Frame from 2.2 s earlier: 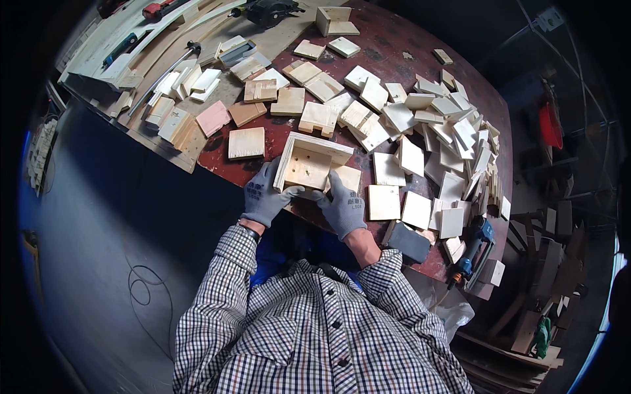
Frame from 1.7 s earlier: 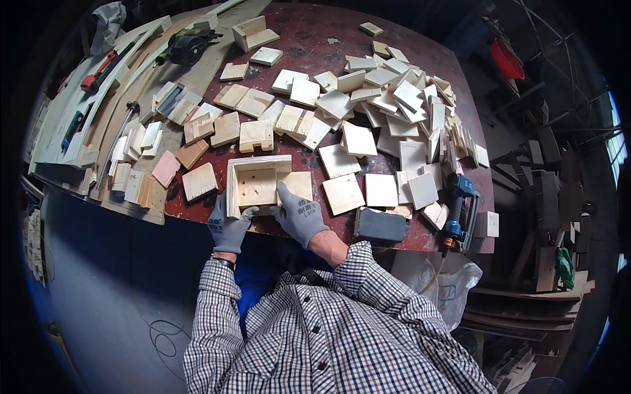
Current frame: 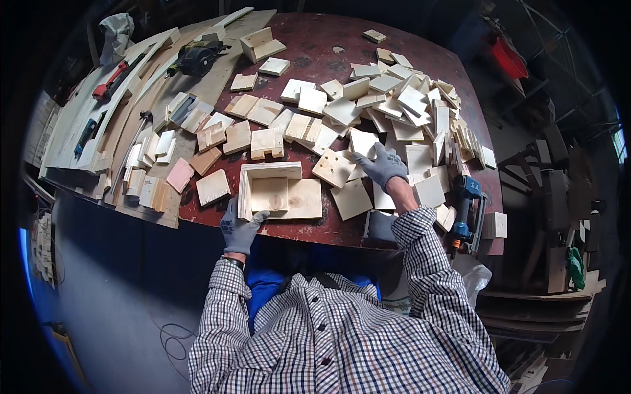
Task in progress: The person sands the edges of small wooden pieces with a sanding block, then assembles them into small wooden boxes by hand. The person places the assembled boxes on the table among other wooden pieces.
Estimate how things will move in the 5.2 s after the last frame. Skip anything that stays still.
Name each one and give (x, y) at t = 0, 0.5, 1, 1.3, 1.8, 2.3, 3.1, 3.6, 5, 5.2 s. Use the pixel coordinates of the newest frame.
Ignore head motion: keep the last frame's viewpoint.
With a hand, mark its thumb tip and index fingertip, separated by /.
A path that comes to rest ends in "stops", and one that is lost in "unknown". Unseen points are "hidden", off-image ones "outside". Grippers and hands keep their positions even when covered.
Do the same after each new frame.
plain pale square wood piece: (363, 145) (276, 197) (270, 193) (269, 193) (269, 199) (392, 154) stops
pale laminated wood piece: (264, 111) (264, 111) (264, 111) (264, 111) (264, 111) (264, 111) (265, 113) (295, 115) (279, 200) (305, 199)
left hand: (269, 212)/(246, 194) (270, 212)/(245, 192) (270, 213)/(248, 195) (270, 215)/(246, 193) (266, 212)/(244, 196) (271, 214)/(250, 194) (276, 222)/(253, 197) (278, 221)/(256, 195) (271, 214)/(249, 192) (272, 215)/(249, 192)
right hand: (354, 157)/(378, 151) (295, 222)/(290, 187) (282, 218)/(292, 189) (284, 214)/(291, 189) (291, 207)/(289, 192) (411, 158)/(420, 151) (268, 129)/(278, 107) (294, 148)/(308, 110) (297, 214)/(294, 195) (318, 218)/(317, 200)

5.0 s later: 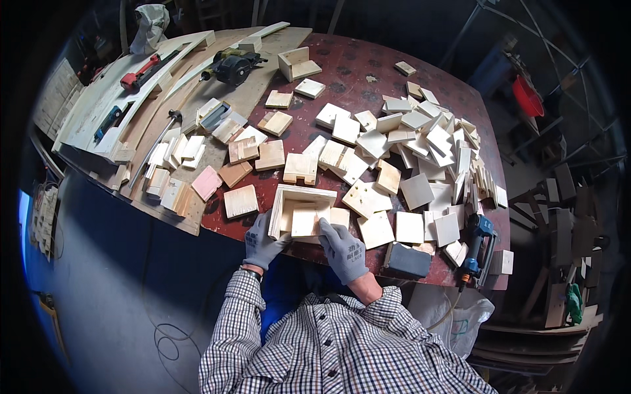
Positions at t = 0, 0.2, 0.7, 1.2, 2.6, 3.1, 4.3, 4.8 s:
pale laminated wood piece: (307, 223) (333, 225) (339, 228) (339, 228) (339, 228) (339, 228) (329, 231) (334, 228)
wood piece with center notch: (301, 168) (301, 168) (301, 168) (301, 168) (301, 168) (301, 168) (301, 168) (297, 219)
white square wood piece: (346, 129) (346, 129) (346, 129) (349, 129) (316, 125) (352, 126) (359, 133) (359, 133)
right hand: (322, 238)/(322, 220) (342, 244)/(344, 227) (355, 205)/(358, 189) (328, 134)/(343, 107) (317, 122)/(321, 112) (347, 144)/(342, 121) (320, 245)/(324, 209) (313, 238)/(314, 211)

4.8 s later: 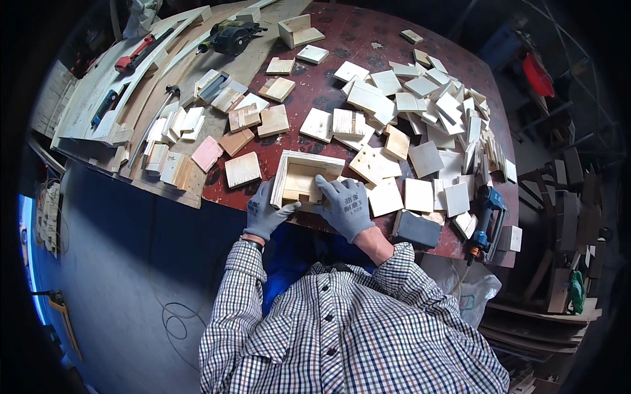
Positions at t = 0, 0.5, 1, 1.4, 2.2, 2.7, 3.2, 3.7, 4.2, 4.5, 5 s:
pale laminated wood piece: (340, 195) (345, 191) (350, 187) (350, 187) (348, 190) (383, 198) stops
wood piece with center notch: (301, 186) (325, 189) (302, 186) stops
striped tan square wood piece: (349, 123) (349, 123) (349, 123) (349, 123) (349, 123) (345, 122) (345, 117) (345, 123) (307, 181) (301, 177) (300, 178)
right hand: (318, 205)/(319, 177) (349, 186)/(349, 194) (314, 209)/(325, 177) (312, 207)/(315, 179) (335, 210)/(334, 186) (352, 141)/(353, 116) (353, 130)/(359, 110) (367, 120)/(362, 111) (325, 185)/(333, 158) (312, 201)/(313, 167) (309, 207)/(316, 162)

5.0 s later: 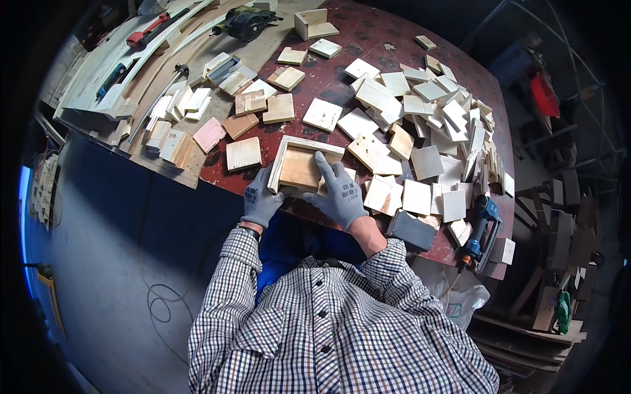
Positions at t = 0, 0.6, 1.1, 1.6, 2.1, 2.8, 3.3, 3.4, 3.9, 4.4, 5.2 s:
striped tan square wood piece: (301, 168) (319, 178) (307, 174) (305, 171) (300, 166) (306, 171) (306, 170) (305, 166) (299, 167) (351, 114) (315, 91)
left hand: (291, 189)/(276, 164) (295, 189)/(278, 162) (293, 189)/(278, 165) (296, 188)/(278, 163) (292, 186)/(276, 165) (289, 189)/(275, 163) (291, 186)/(276, 163) (295, 187)/(276, 162) (293, 188)/(275, 164) (294, 192)/(276, 166) (298, 200)/(281, 176)
right hand: (306, 198)/(318, 154) (311, 201)/(340, 173) (306, 211)/(310, 175) (322, 196)/(318, 169) (316, 197)/(313, 162) (302, 198)/(324, 171) (309, 193)/(323, 179) (310, 188)/(319, 174) (305, 189)/(312, 156) (358, 137)/(364, 114) (290, 133)/(283, 97)

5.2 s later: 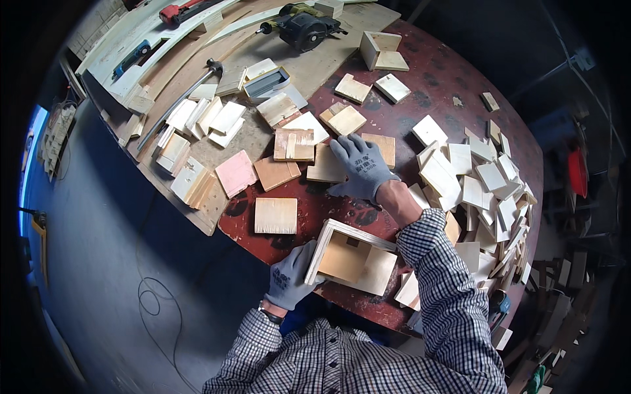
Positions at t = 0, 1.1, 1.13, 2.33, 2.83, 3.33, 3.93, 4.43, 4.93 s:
wood piece with corner notch: (326, 164) (354, 272) (355, 272) (345, 252) (342, 251) (342, 251) (341, 253) (342, 253) (387, 194)
left hand: (328, 273)/(314, 242) (323, 263)/(313, 234) (323, 263)/(314, 234) (330, 265)/(311, 236) (324, 264)/(304, 235) (323, 261)/(306, 232) (325, 262)/(311, 231) (320, 257)/(312, 231) (330, 266)/(315, 235)
right hand: (333, 188)/(335, 142) (349, 286)/(373, 252) (350, 285)/(370, 252) (335, 282)/(377, 244) (338, 272)/(361, 249) (336, 272)/(360, 250) (339, 272)/(362, 250) (343, 274)/(358, 249) (395, 219)/(404, 191)

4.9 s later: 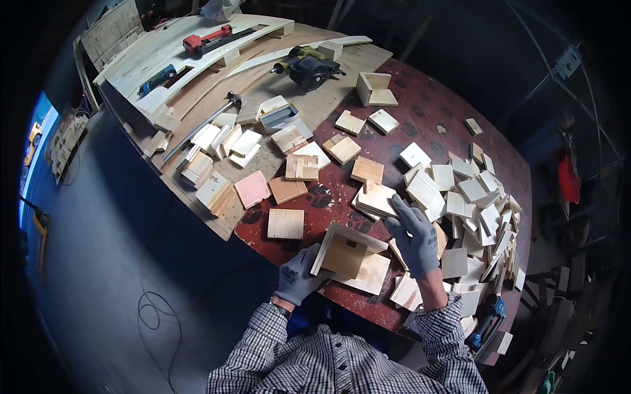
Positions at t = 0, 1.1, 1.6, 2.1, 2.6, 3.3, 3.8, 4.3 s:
wood piece with corner notch: (377, 200) (335, 196) stops
wood piece with dark scratch marks: (289, 139) (315, 127) (350, 172) (361, 256) (348, 253) (341, 251) stops
left hand: (331, 273)/(318, 245) (336, 275)/(323, 248) (333, 270)/(320, 245) (329, 268)/(318, 241) (331, 265)/(317, 241) (315, 264)/(315, 239) (329, 266)/(316, 245) (324, 266)/(308, 242)
right hand: (384, 223)/(391, 201) (325, 118)/(312, 127) (383, 159)/(359, 162) (376, 250)/(373, 239) (364, 262)/(381, 238) (342, 274)/(351, 245) (334, 272)/(350, 242) (340, 276)/(361, 254)

